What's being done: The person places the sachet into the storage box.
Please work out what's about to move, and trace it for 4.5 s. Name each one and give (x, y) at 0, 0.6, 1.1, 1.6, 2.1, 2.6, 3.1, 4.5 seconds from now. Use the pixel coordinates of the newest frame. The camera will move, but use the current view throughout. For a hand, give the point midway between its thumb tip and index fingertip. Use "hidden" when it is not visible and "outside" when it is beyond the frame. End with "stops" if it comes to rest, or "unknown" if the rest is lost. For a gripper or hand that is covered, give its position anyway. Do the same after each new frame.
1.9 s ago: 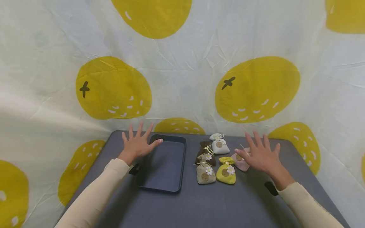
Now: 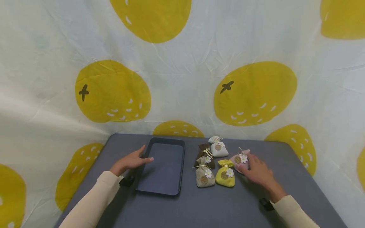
pink sachet: (240, 161) (240, 161) (239, 160) (241, 157) (236, 152) (222, 146) (208, 143) (177, 138)
left hand: (152, 152) (146, 162) stops
right hand: (246, 160) (247, 161) (248, 160) (251, 157) (245, 153) (232, 147) (217, 142) (185, 138)

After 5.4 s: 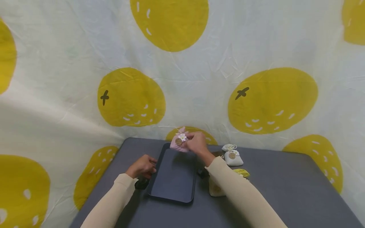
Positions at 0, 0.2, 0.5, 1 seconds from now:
right hand: (187, 141) (185, 140) (182, 140) (180, 140)

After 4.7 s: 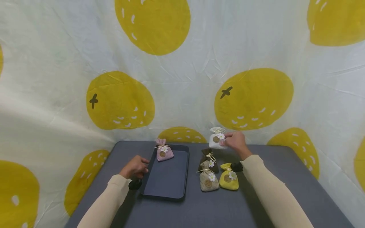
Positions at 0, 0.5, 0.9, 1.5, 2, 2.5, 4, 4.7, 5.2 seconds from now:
white sachet: (217, 139) (212, 138) (206, 137) (198, 138) (193, 139) (189, 139) (179, 140) stops
right hand: (226, 140) (220, 139) (215, 138) (206, 139) (202, 139) (198, 140) (187, 141) stops

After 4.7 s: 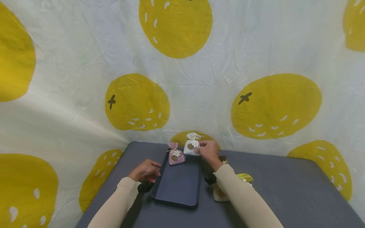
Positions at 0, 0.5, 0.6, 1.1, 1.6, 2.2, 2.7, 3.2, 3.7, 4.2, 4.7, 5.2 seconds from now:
white sachet: (192, 146) (192, 147) (193, 147) (193, 148) (192, 154) stops
yellow sachet: (245, 179) (245, 179) (245, 179) (245, 179) (245, 179) (245, 179) (246, 186) (246, 186) (247, 186) (247, 183) (243, 178) (232, 172)
right hand: (200, 148) (200, 148) (200, 149) (200, 150) (212, 149) (250, 167) (253, 192) (252, 191) (253, 191) (254, 186) (248, 179) (239, 173)

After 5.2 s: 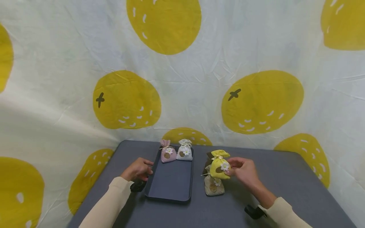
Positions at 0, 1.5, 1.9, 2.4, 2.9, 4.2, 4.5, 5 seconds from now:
yellow sachet: (220, 166) (200, 159) (197, 157) (190, 157) (183, 154) (170, 149) stops
right hand: (230, 168) (210, 159) (206, 158) (199, 158) (192, 155) (178, 148) (176, 149) (175, 151)

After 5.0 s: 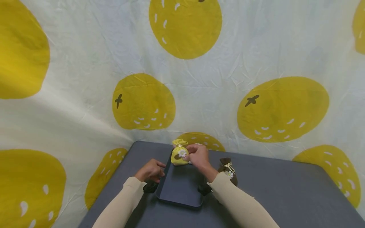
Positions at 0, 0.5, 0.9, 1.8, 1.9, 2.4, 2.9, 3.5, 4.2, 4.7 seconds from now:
yellow sachet: (180, 154) (179, 155) (178, 156) (178, 166) stops
beige sachet: (228, 193) (228, 193) (228, 193) (228, 193) (228, 193) (228, 193) (230, 192) (232, 184) (230, 176) (229, 173)
right hand: (188, 154) (187, 156) (186, 157) (209, 161) (216, 163) (234, 186) (235, 194) (238, 187) (237, 178) (234, 174)

